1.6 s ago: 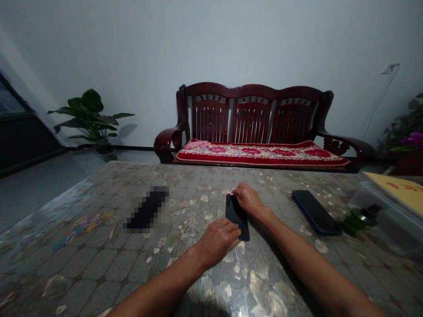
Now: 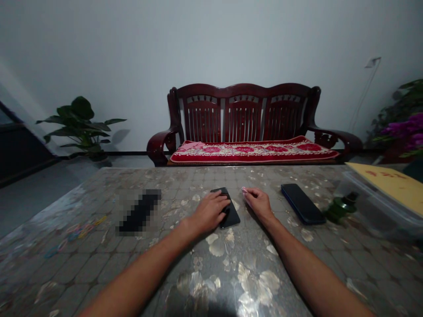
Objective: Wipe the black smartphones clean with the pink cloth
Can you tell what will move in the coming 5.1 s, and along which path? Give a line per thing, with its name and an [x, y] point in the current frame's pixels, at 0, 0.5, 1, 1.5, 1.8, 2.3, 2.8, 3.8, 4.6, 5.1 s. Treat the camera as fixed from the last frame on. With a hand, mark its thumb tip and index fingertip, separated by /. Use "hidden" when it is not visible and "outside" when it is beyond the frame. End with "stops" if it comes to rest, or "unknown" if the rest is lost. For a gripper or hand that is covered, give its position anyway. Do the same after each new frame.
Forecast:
small pink cloth: [245, 189] [243, 190] [244, 189] [245, 190] [246, 188] [239, 195] [233, 197] [222, 201] [240, 194] [241, 206]
left hand: [223, 213]/[231, 205] [209, 200]/[228, 192] [204, 208]/[213, 192] [217, 218]/[209, 205] [216, 224]/[212, 202] [215, 224]/[215, 208] stops
right hand: [244, 191]/[242, 190] [243, 191]/[242, 190] [243, 190]/[242, 189] [243, 190]/[242, 189] [246, 189]/[243, 189] [242, 197]/[239, 200] [236, 199]/[233, 201] [226, 203]/[223, 204] [242, 195]/[238, 197] [247, 206]/[241, 207]

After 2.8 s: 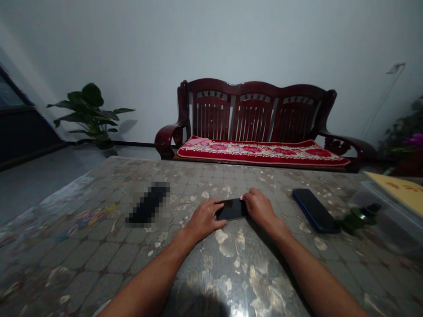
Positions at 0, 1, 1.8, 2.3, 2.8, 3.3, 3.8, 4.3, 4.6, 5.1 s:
small pink cloth: [243, 197] [232, 201] [250, 195] [251, 207] [237, 215] [245, 210] [246, 205] [247, 200] [233, 207] [244, 197]
right hand: [246, 199]/[242, 201] [237, 202]/[232, 204] [253, 196]/[248, 198] [257, 208]/[250, 208] [245, 214]/[237, 218] [251, 212]/[244, 214] [251, 208]/[244, 210] [250, 202]/[245, 203] [239, 207]/[234, 209] [249, 200]/[242, 202]

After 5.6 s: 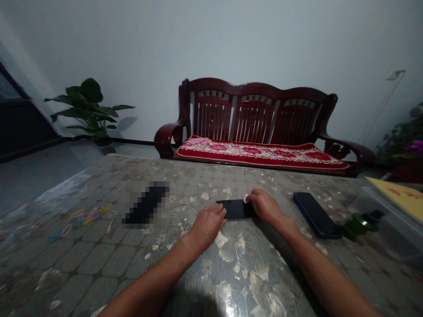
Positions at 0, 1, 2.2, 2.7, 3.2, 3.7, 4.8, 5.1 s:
small pink cloth: [246, 199] [216, 200] [226, 198] [240, 198] [246, 196] [251, 197] [252, 215] [249, 216]
right hand: [249, 199]/[244, 203] [219, 201]/[217, 204] [230, 200]/[226, 203] [244, 198]/[239, 202] [251, 198]/[245, 200] [259, 200]/[250, 201] [260, 218]/[252, 220] [257, 219]/[250, 221]

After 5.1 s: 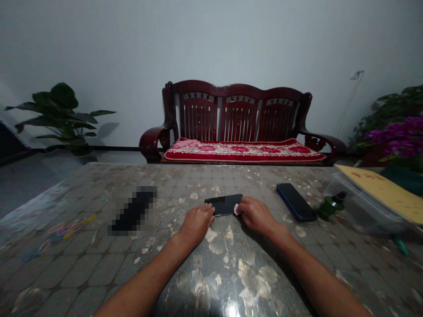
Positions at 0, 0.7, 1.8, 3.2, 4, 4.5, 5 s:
small pink cloth: [237, 210] [241, 207] [239, 204] [230, 204] [237, 197] stops
right hand: [244, 212]/[237, 214] [247, 210]/[241, 213] [245, 208]/[239, 209] [233, 206]/[229, 208] [241, 200]/[235, 201] stops

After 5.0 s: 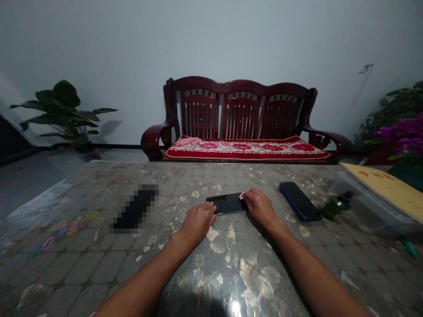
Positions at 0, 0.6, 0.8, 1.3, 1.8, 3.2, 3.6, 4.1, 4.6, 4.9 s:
small pink cloth: [242, 195] [241, 201] [243, 205] [240, 192] [236, 193] [226, 200] [234, 195] stops
left hand: [212, 216]/[216, 211] [216, 214]/[215, 197] [216, 214]/[216, 199] [216, 216]/[217, 199] stops
right hand: [245, 198]/[240, 199] [249, 206]/[239, 205] [252, 209]/[240, 209] [244, 194]/[238, 195] [240, 195]/[234, 197] [232, 201]/[225, 203] [239, 197]/[232, 198] stops

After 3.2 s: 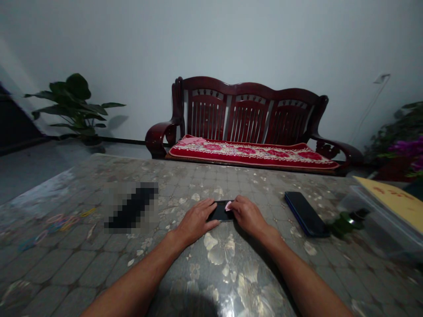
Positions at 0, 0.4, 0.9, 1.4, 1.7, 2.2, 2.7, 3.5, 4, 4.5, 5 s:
small pink cloth: [228, 206] [236, 201] [238, 202] [237, 202] [234, 203] [232, 206] [231, 205] [235, 203] [238, 201] [234, 203] [233, 205]
right hand: [234, 208]/[227, 209] [242, 205]/[234, 205] [243, 206]/[236, 205] [242, 206]/[234, 206] [241, 207]/[233, 207] [239, 208]/[231, 208] [239, 208]/[231, 208] [241, 206]/[234, 205] [244, 204]/[238, 204] [240, 207]/[233, 207] [240, 208]/[232, 208]

